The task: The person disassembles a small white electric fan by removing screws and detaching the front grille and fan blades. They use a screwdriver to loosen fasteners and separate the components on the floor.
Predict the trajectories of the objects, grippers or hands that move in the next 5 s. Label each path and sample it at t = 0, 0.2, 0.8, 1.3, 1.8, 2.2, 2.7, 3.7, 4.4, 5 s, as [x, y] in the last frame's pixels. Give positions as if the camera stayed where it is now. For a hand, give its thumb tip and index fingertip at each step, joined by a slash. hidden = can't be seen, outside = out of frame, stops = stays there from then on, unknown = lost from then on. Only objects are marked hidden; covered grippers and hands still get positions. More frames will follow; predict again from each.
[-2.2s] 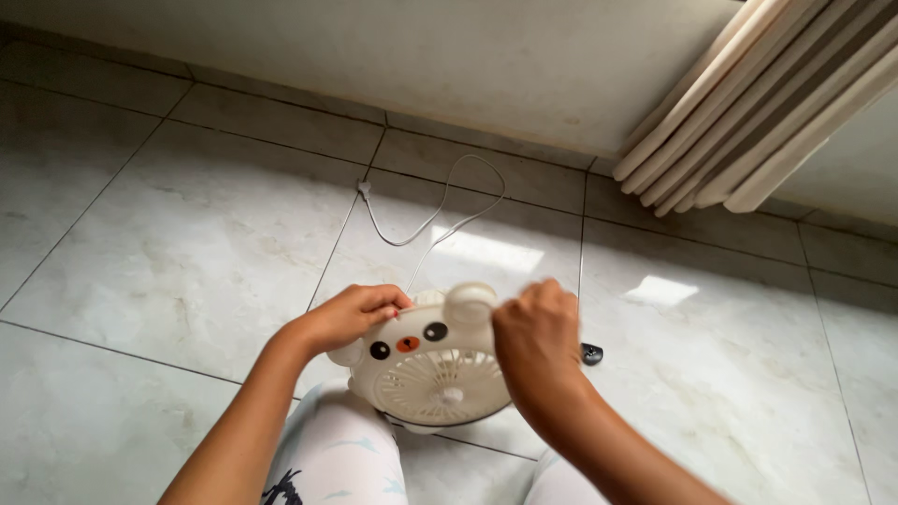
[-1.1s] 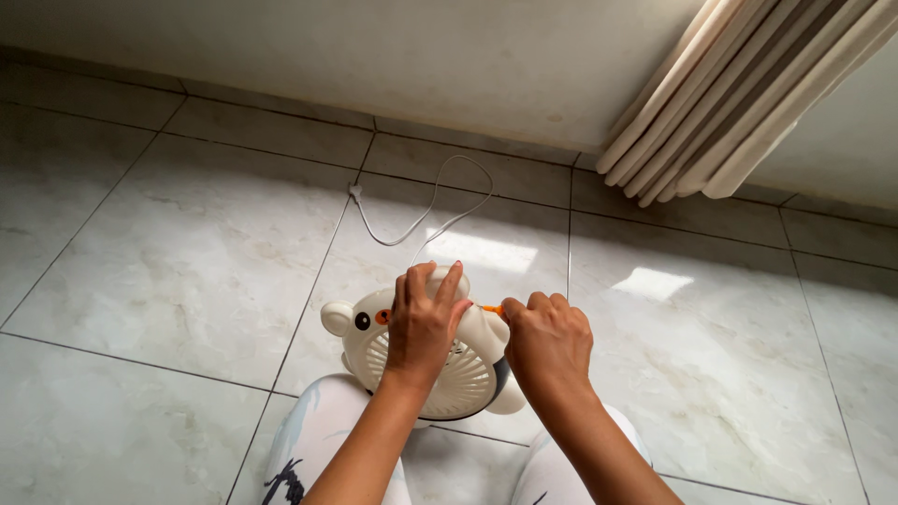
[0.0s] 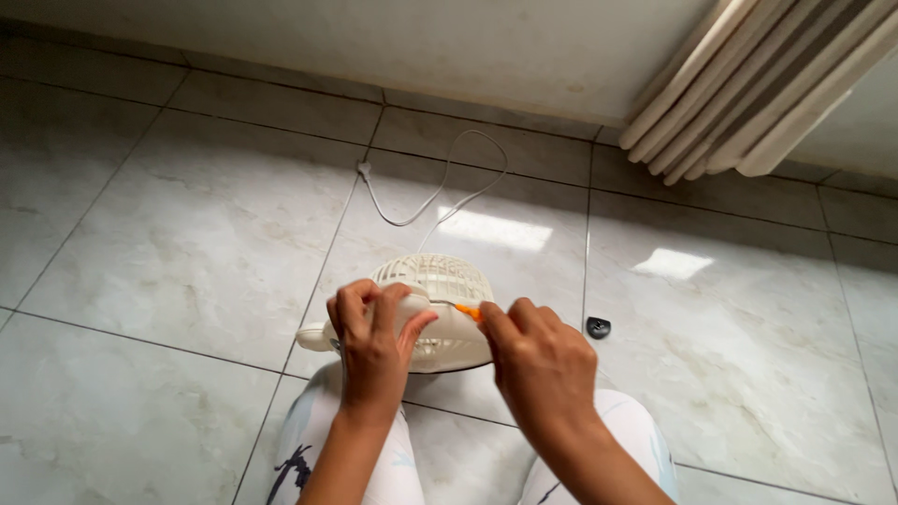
bear-face front fan cover with grille: [421, 341] [420, 350] [435, 359] [433, 357] [424, 354] [421, 355] [422, 359] [416, 355] [419, 362] [424, 332]
white rear fan housing with motor: [429, 285] [434, 296] [444, 308] [438, 305] [426, 304] [422, 304] [425, 308] [418, 304] [423, 304] [433, 273]
orange-handled screwdriver: [470, 311] [487, 330] [541, 354] [534, 350] [514, 344] [506, 354] [547, 347] [516, 335] [609, 345] [518, 270]
left hand: [434, 317]/[406, 289] [443, 343]/[421, 315] [469, 358]/[459, 333] [471, 357]/[459, 332] [470, 352]/[456, 327] [463, 341]/[444, 316] [451, 348]/[432, 327] [462, 345]/[445, 323] [447, 348]/[428, 327] [460, 313]/[447, 284]
right hand: [487, 323]/[489, 312] [508, 339]/[502, 324] [559, 366]/[553, 344] [552, 356]/[549, 349] [558, 368]/[533, 341] [523, 386]/[523, 356] [574, 358]/[566, 342] [558, 350]/[542, 339] [613, 363]/[611, 349] [493, 305]/[507, 287]

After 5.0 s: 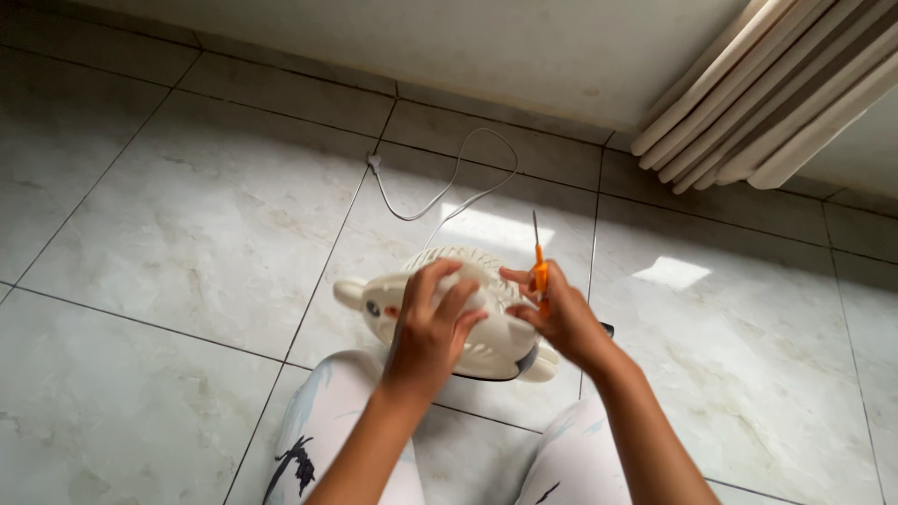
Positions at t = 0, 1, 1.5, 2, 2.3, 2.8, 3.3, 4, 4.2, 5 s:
bear-face front fan cover with grille: [446, 328] [467, 315] [468, 315] [464, 313] [476, 309] [441, 264] [422, 251] [476, 282] [442, 296] [513, 355]
white rear fan housing with motor: [463, 269] [453, 282] [447, 288] [440, 327] stops
orange-handled screwdriver: [540, 272] [554, 275] [578, 263] [585, 264] [577, 283] [584, 299] [536, 419] [542, 436] stops
small round white grille cap: hidden [468, 313] [468, 314] [462, 314] [477, 308] [451, 253] [420, 240] [523, 285] hidden hidden
left hand: [485, 311]/[476, 281] [402, 261]/[387, 235] [418, 300]/[392, 276] [414, 277]/[390, 277] [408, 270]/[400, 264] [353, 270]/[382, 267] [347, 290]/[367, 273] [426, 397]/[443, 347] [445, 336]/[444, 281] [529, 351]/[526, 298]
right hand: [513, 306]/[529, 289] [533, 280]/[532, 280] [549, 279]/[563, 281] [563, 258]/[560, 266] [571, 264]/[568, 271] [576, 302]/[571, 302] [528, 397]/[536, 398] [546, 311]/[522, 307] [518, 320]/[502, 319] [572, 320]/[532, 346]

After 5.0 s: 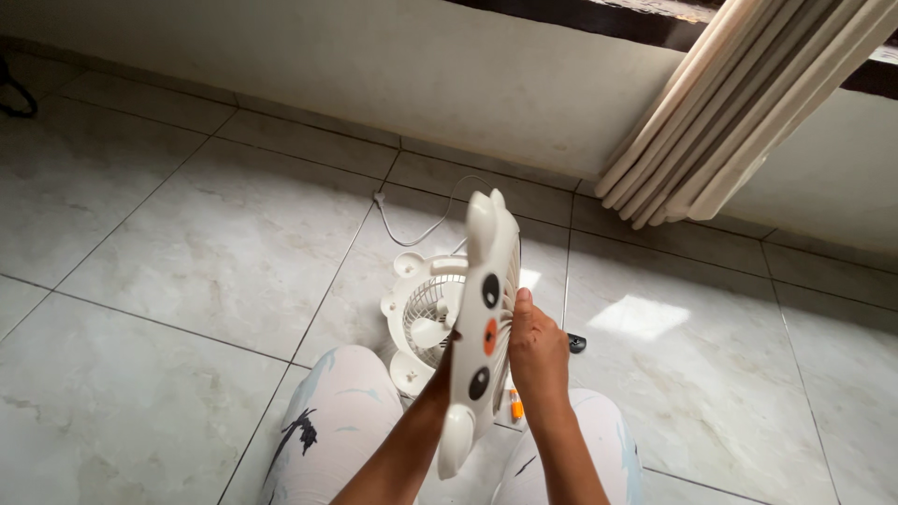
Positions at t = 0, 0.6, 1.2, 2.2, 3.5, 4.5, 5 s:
bear-face front fan cover with grille: [485, 325] [468, 323] [491, 310] [456, 316] stops
small round white grille cap: hidden [521, 315] hidden hidden [482, 299] [476, 305] [484, 301]
left hand: [497, 321]/[496, 287] [499, 315]/[496, 280] [492, 301]/[493, 264] [486, 330]/[485, 291] [458, 315]/[458, 278] [451, 310]/[458, 281] [448, 305]/[458, 278]
right hand: [525, 291]/[500, 322] [514, 303]/[531, 332] [503, 270]/[481, 293] [498, 291]/[503, 324] [490, 301]/[515, 321] [481, 305]/[480, 268] [476, 305]/[487, 283]

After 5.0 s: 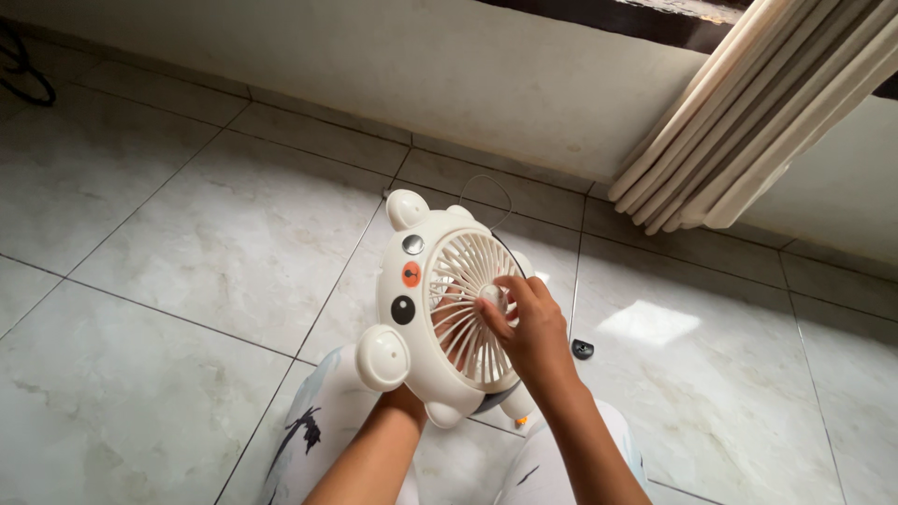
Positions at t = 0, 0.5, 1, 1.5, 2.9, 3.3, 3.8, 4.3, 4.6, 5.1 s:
bear-face front fan cover with grille: [460, 309] [456, 295] [456, 290] [475, 270] [565, 260] [623, 269] [609, 281] [629, 290] [667, 357] [661, 380]
small round white grille cap: [492, 299] [619, 241] hidden hidden hidden hidden [533, 312] stops
left hand: [456, 301]/[468, 274] [451, 287]/[466, 267] [447, 276]/[463, 265] [451, 255]/[471, 247] [479, 226]/[517, 236] [542, 252]/[554, 258] [585, 302]/[574, 295] [591, 296]/[593, 290] [630, 369]/[622, 362] [647, 416]/[625, 384]
right hand: [484, 303]/[497, 281] [630, 260]/[631, 238] [549, 322]/[553, 317] [551, 314]/[554, 316] [604, 328]/[584, 319] [675, 306]/[675, 300] [655, 321]/[656, 319] [685, 327]/[672, 328] [740, 401]/[725, 398] [721, 432]/[714, 430]

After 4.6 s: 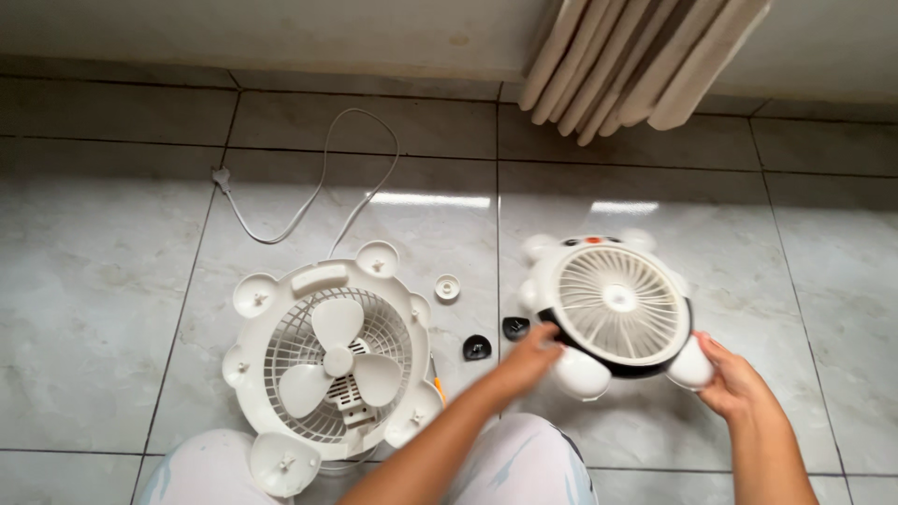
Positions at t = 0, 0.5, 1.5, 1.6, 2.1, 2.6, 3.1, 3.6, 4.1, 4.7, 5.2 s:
bear-face front fan cover with grille: [615, 303] [614, 328] [597, 356] stops
orange-handled screwdriver: [438, 389] [438, 389] [438, 389] [438, 389] [438, 389] [438, 389] [458, 373] [371, 403] [353, 429] [329, 415] [332, 340]
white three-blade fan propeller: [338, 362] [338, 362] [338, 362] [338, 362] [337, 361] [336, 351] [316, 368] stops
left hand: [563, 349]/[558, 331] [592, 393]/[567, 352] [298, 328]/[268, 278] [248, 333]/[186, 298] [260, 356]/[258, 341] [393, 410]/[396, 365] [322, 342]/[305, 315] [267, 352]/[258, 325] [281, 391]/[279, 352] [287, 383]/[313, 371] [266, 363]/[263, 320]
right hand: [702, 336]/[686, 330] [682, 375]/[676, 368] [427, 335]/[432, 301] [377, 349]/[377, 327] [347, 358]/[373, 375] [460, 323]/[469, 340] [463, 386]/[467, 388] [408, 405]/[410, 394] [389, 425]/[387, 411] [367, 419]/[366, 410] [374, 346]/[385, 330]

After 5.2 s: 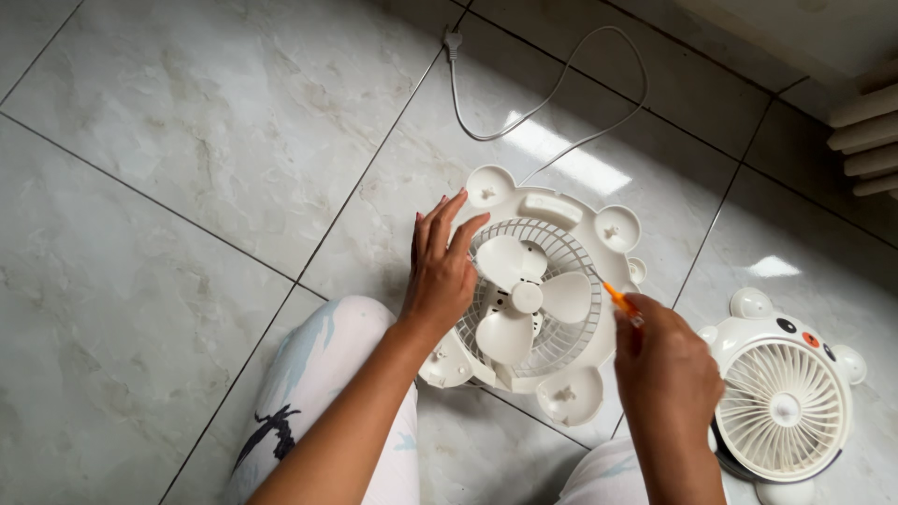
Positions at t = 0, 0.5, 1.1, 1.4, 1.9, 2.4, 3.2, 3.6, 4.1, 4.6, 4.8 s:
white rear fan housing with motor: [528, 297] [528, 302] [531, 303] [532, 306] [533, 304] [521, 333] [519, 314] [526, 299] stops
orange-handled screwdriver: [620, 300] [618, 279] [587, 306] [580, 294] [605, 269] [561, 284] [568, 280] [581, 332] [561, 359] [574, 335] [590, 320]
white three-blade fan propeller: [526, 296] [526, 296] [531, 303] [532, 305] [533, 306] [515, 337] [520, 318] [536, 299] [523, 297] stops
left hand: [461, 260]/[484, 218] [464, 266]/[487, 240] [461, 265]/[483, 238] [461, 261]/[472, 221] [475, 262]/[482, 223] [499, 251]/[507, 209] [486, 219]/[496, 191] [531, 316]/[548, 267] [509, 362]/[534, 319] [482, 335]/[531, 308] [474, 332]/[528, 307]
right hand: [621, 313]/[631, 298] [624, 294]/[628, 277] [602, 306]/[604, 304] [607, 308]/[601, 305] [619, 291]/[611, 272] [565, 311]/[557, 293] [585, 299]/[578, 272] [613, 329]/[604, 322] [587, 349]/[584, 340] [594, 332]/[596, 334] [609, 319]/[613, 328]

